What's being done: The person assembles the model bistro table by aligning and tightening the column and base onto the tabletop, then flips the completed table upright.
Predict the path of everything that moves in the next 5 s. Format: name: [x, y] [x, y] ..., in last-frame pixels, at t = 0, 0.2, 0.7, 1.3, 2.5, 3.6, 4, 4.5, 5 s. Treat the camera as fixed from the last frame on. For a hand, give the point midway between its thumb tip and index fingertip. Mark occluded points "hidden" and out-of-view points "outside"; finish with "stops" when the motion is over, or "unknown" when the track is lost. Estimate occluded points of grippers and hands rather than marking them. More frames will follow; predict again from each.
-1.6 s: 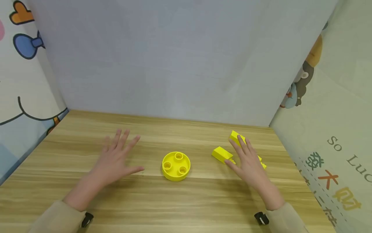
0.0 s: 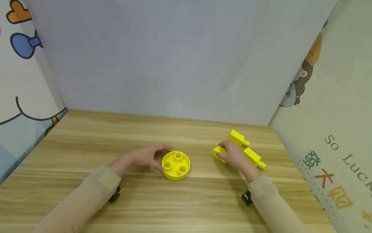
yellow square leg with threaded tip: [221, 154] [221, 153] [223, 150] [208, 151] [186, 162] [188, 162] [187, 161] [186, 159] [186, 157]
right hand: [213, 148] [214, 147] [216, 142] [205, 142] [187, 157] [190, 160] [185, 157] [183, 156] [181, 149]

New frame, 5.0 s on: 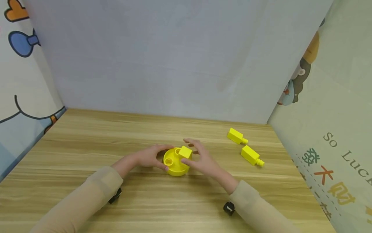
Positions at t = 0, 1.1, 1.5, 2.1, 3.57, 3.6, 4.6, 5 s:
right hand: [180, 147] [181, 148] [183, 149] [186, 146] [179, 160] [179, 160] [184, 156] [183, 157]

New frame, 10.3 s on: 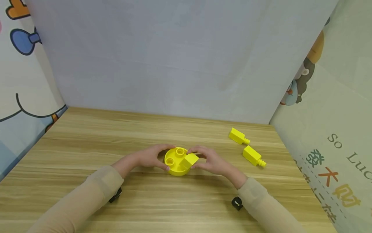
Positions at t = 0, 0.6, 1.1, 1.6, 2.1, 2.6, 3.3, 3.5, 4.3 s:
round yellow tabletop with three sockets: [178, 162] [178, 161] [178, 162] [179, 161] [179, 161] [181, 160] [184, 158] stops
yellow square leg with threaded tip: [189, 161] [189, 161] [189, 161] [189, 160] [190, 160] [188, 160] [186, 159] [184, 159] [180, 155]
yellow square leg with threaded tip: [253, 156] [253, 156] [253, 156] [252, 156] [252, 155] [252, 154] [245, 141] [239, 140] [211, 139]
right hand: [186, 159] [194, 153] [223, 144] [240, 143] [241, 148] [242, 145] [236, 132] [232, 131] [209, 134]

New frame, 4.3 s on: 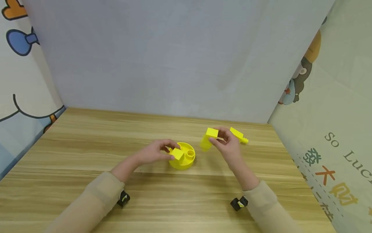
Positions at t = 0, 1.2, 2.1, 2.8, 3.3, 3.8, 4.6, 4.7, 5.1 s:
round yellow tabletop with three sockets: [182, 156] [182, 148] stops
yellow square leg with threaded tip: [178, 155] [173, 142] stops
yellow square leg with threaded tip: [209, 138] [194, 143] [196, 145] [195, 146] [195, 147] [191, 147] stops
left hand: [176, 151] [172, 132] [175, 135] stops
right hand: [207, 133] [194, 138] [195, 143] [194, 140] [192, 142] [186, 142] stops

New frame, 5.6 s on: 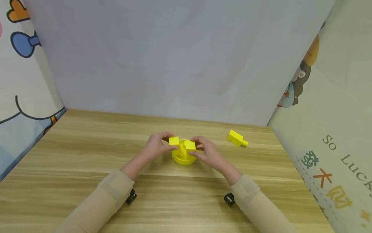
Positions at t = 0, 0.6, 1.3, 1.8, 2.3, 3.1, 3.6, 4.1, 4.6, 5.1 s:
right hand: [187, 145] [188, 144] [186, 141] [189, 141] [193, 143] [193, 143] [194, 146] [191, 148] [191, 149] [208, 137]

